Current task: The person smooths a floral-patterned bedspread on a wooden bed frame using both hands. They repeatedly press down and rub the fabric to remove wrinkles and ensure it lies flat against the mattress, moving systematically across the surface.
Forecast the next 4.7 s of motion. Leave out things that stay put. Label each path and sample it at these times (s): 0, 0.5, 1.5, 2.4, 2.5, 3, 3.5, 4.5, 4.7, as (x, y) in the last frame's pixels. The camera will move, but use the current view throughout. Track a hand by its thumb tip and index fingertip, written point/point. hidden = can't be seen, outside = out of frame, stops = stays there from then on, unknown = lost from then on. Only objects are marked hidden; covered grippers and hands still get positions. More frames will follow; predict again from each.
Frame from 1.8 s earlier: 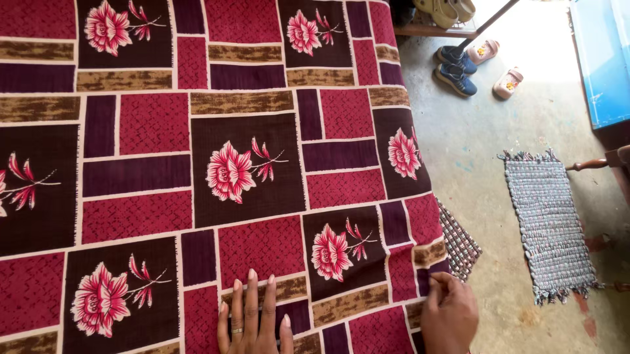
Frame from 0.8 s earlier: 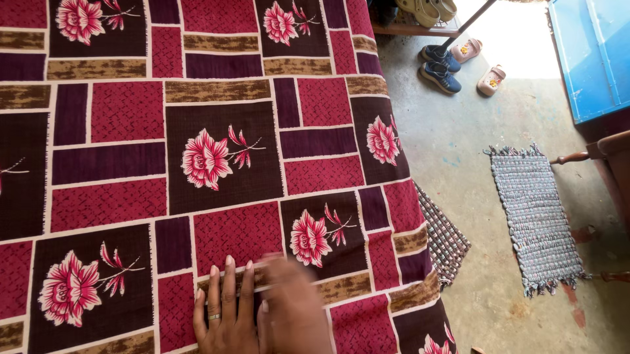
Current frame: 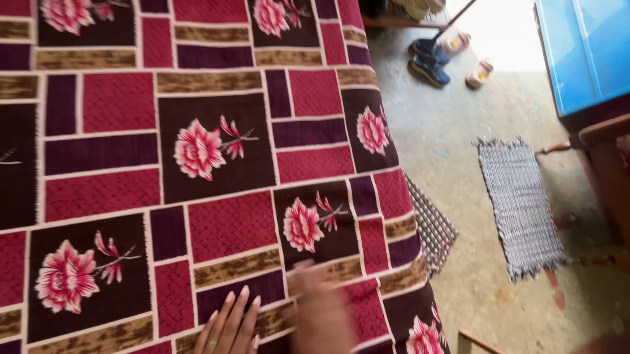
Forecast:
floral patchwork bedspread: (205, 159) (205, 157) (204, 163) (200, 161) (206, 166) (213, 191) (217, 233) (211, 277) (210, 278)
left hand: (257, 330)/(255, 297) (257, 331)/(260, 300) (255, 329)/(259, 295) (269, 332)/(255, 289) (275, 339)/(256, 290) (276, 343)/(257, 284) (274, 336)/(259, 289) outside outside
right hand: (305, 303)/(312, 268) (437, 277)/(430, 275) (448, 313)/(450, 312) (330, 304)/(352, 277) (279, 317)/(297, 279) (389, 329)/(419, 314) (401, 337)/(422, 321) outside outside

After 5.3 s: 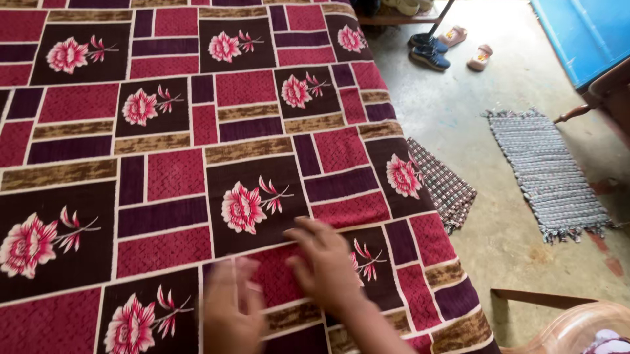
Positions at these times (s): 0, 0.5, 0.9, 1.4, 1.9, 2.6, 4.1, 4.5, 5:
floral patchwork bedspread: (231, 148) (231, 159) (232, 157) (228, 163) (233, 172) (251, 176) (221, 205) (210, 212) (199, 216)
left hand: (251, 282)/(247, 262) (321, 314)/(316, 282) (315, 299)/(308, 269) (411, 335)/(400, 282) (399, 329)/(404, 291) (325, 301)/(321, 267) (223, 288)/(201, 257) (216, 289)/(202, 258) (230, 289)/(212, 255)
right hand: (293, 261)/(292, 233) (402, 283)/(416, 263) (333, 300)/(332, 268) (451, 306)/(468, 286) (496, 327)/(501, 325) (394, 341)/(424, 310) (399, 281)/(423, 248) (239, 287)/(230, 252) (393, 221)/(424, 201)

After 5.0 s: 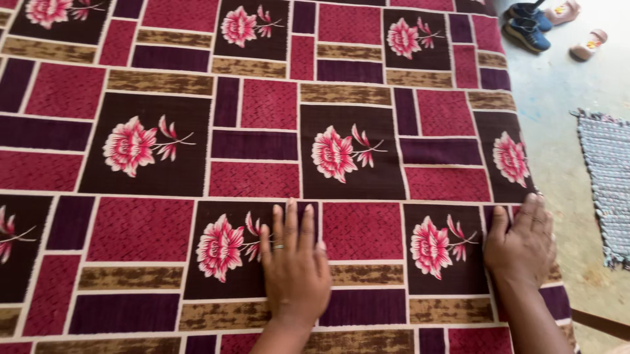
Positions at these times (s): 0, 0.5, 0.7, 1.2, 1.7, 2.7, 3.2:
floral patchwork bedspread: (290, 165) (268, 158) (266, 150) (267, 130) (271, 125) (254, 91) (255, 83)
left hand: (323, 245)/(310, 207) (322, 252)/(317, 205) (139, 198)/(104, 159) (247, 124)/(213, 90) (276, 116)/(253, 84) (265, 116)/(253, 82) (264, 112)/(252, 77)
right hand: (497, 209)/(534, 194) (477, 207)/(521, 190) (307, 238)/(320, 198) (355, 162)/(379, 122) (283, 153)/(288, 120) (327, 83)/(328, 60) (418, 75)/(441, 56)

